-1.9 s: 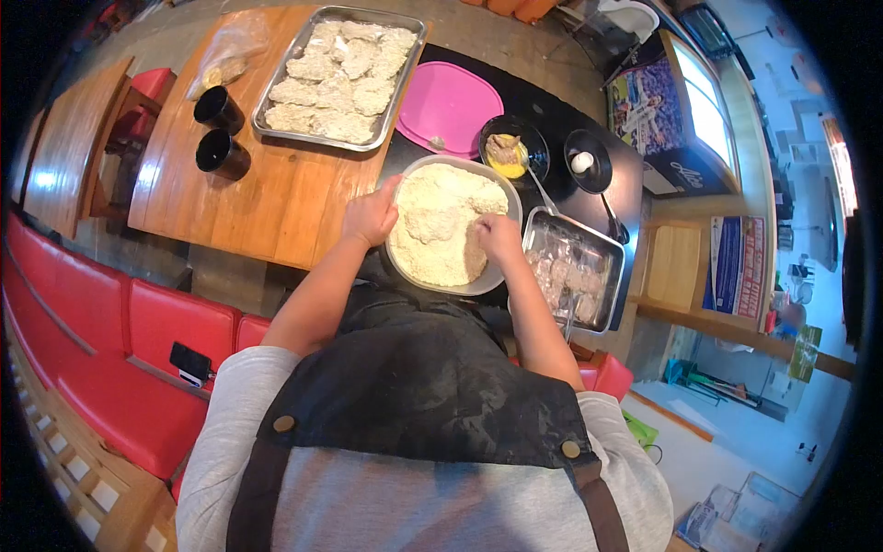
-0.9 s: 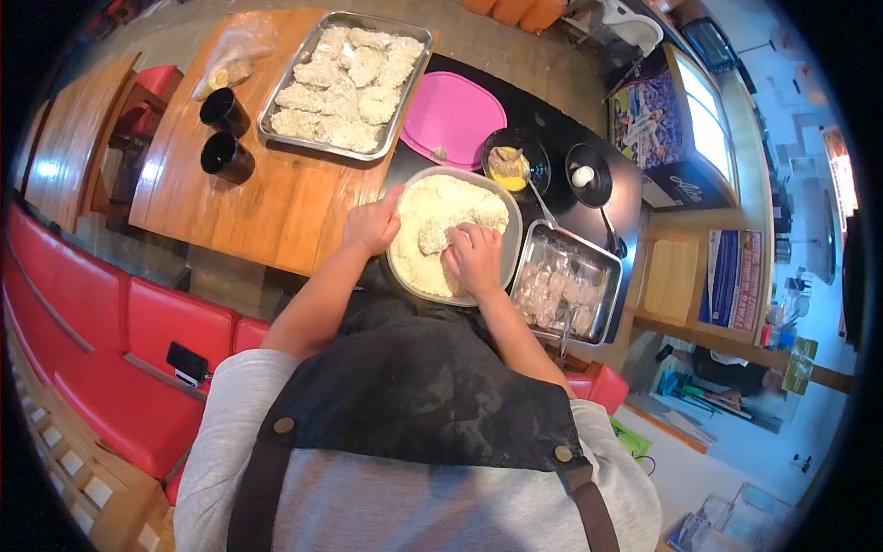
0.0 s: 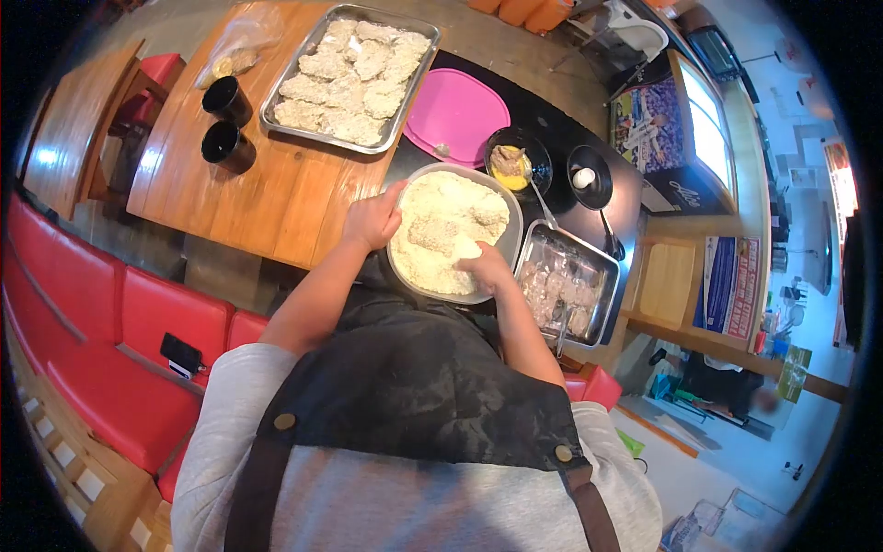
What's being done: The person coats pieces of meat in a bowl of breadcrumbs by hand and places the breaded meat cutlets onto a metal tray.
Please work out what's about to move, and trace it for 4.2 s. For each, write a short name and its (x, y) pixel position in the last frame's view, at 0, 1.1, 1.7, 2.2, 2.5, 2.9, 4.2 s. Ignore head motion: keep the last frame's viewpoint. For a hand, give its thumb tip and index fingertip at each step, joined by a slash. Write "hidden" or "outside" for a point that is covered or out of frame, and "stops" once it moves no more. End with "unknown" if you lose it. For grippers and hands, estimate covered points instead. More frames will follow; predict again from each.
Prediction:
breaded meat cutlet: (435, 233) hidden (458, 239) (452, 241) (454, 225) (470, 219) (372, 21)
right hand: (453, 261)/(458, 245) (441, 246)/(448, 245) (458, 253)/(463, 237) (440, 241)/(456, 241) (450, 233)/(462, 222) (469, 225)/(477, 210) (367, 9)/(384, 6)

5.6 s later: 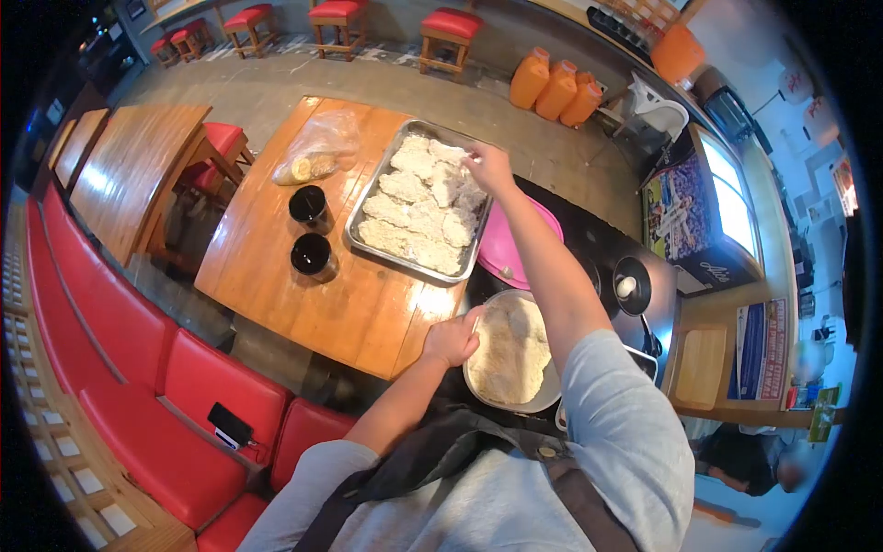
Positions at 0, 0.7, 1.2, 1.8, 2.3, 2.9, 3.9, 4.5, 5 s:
small breaded meat cutlet: hidden (548, 338) (545, 340) (514, 323) hidden hidden (530, 331) hidden hidden
right hand: (462, 152)/(465, 149) (555, 348)/(554, 346) (551, 351)/(547, 347) (502, 380)/(530, 349) (521, 321)/(525, 311) (487, 355)/(492, 330) (527, 336)/(533, 324) (498, 352)/(498, 352) (511, 369)/(520, 349)

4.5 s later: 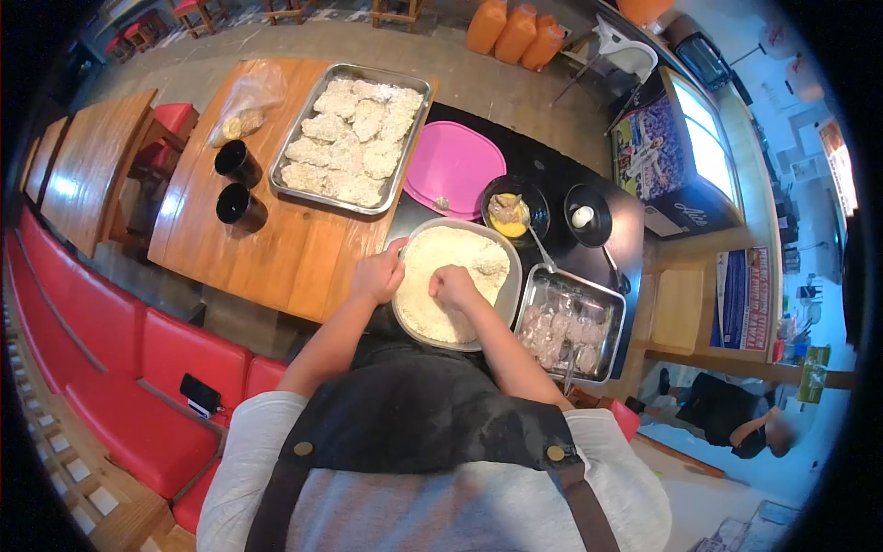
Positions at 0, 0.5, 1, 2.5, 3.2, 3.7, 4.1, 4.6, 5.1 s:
right hand: (433, 287)/(433, 287) (451, 306)/(462, 285) (431, 268)/(432, 264) (451, 280)/(459, 264) (434, 268)/(450, 263) (458, 281)/(463, 266) (421, 263)/(424, 264) (455, 293)/(461, 291) (459, 284)/(466, 269)

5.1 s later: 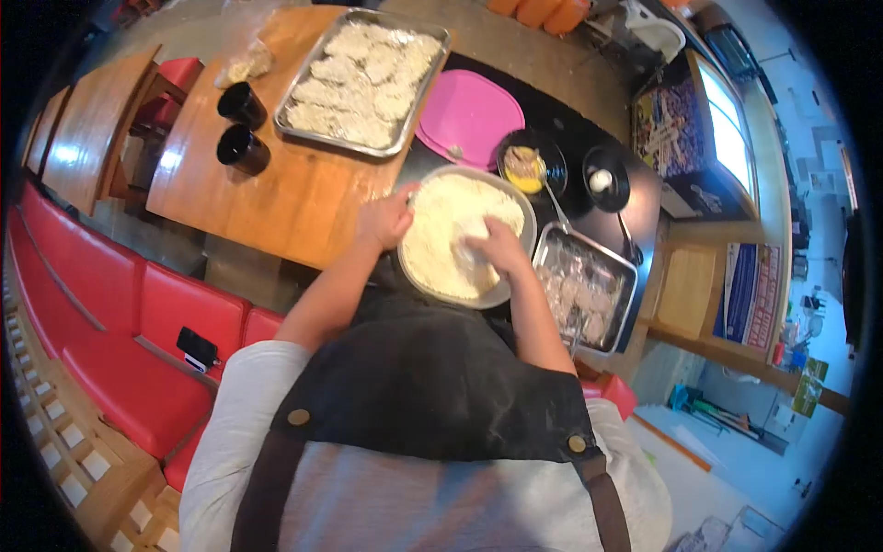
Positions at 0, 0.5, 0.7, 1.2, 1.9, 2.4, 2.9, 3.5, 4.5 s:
small breaded meat cutlet: (472, 230) (468, 224) (466, 222) (461, 216) (450, 219) stops
left hand: (410, 208)/(414, 182) (412, 208)/(414, 181) (411, 209)/(414, 183) (412, 203)/(415, 178) (411, 206)/(416, 180) (411, 206)/(413, 181) (410, 207)/(411, 191) (421, 210)/(412, 208) (453, 226)/(439, 225)
right hand: (470, 236)/(478, 220) (452, 228)/(454, 228) (469, 218)/(477, 208) (458, 221)/(469, 201) (452, 268)/(482, 243) (454, 222)/(460, 214) (453, 264)/(491, 239) (466, 265)/(471, 250) (472, 215)/(465, 213)

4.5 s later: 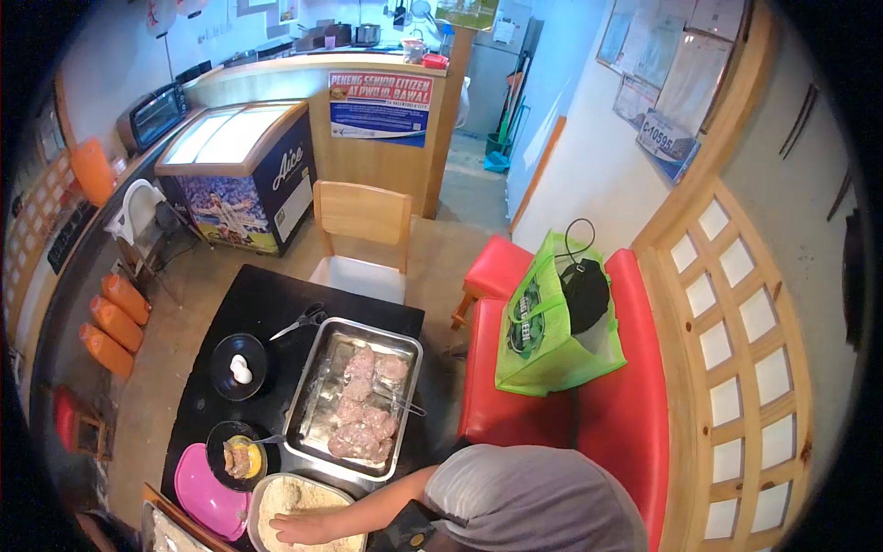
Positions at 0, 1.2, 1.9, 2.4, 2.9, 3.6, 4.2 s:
left hand: (294, 544)/(299, 548) outside outside stops
right hand: (280, 537)/(283, 531) outside/(287, 540) outside/(282, 550) (342, 541)/(321, 516) outside/(283, 547) (334, 535)/(316, 510) (298, 546)/(297, 536)

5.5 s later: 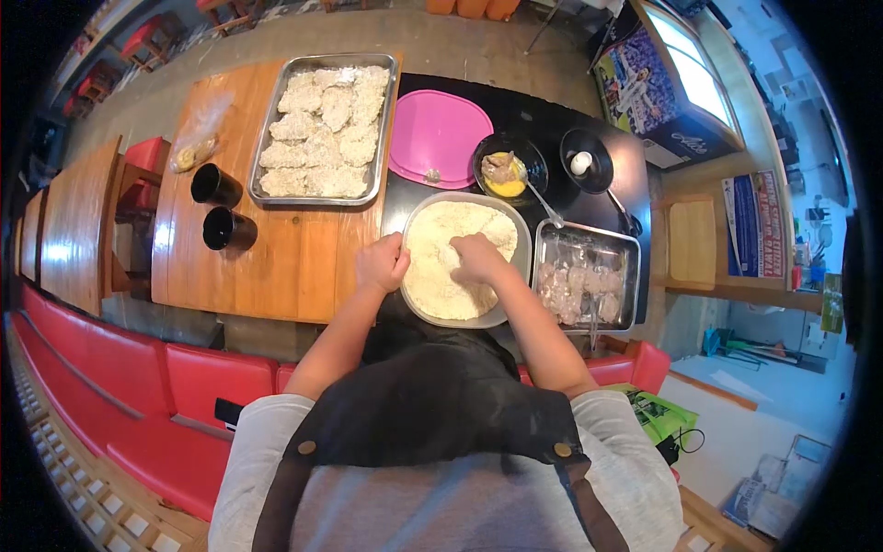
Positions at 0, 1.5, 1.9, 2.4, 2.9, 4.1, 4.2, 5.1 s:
small breaded meat cutlet: (450, 255) (349, 81) (295, 73) stops
right hand: (463, 267)/(456, 247) (363, 90)/(377, 84) (302, 74)/(308, 63) (307, 82)/(303, 76) (321, 63)/(315, 63) (328, 62)/(328, 63) (327, 62)/(327, 63) (310, 75)/(300, 72)

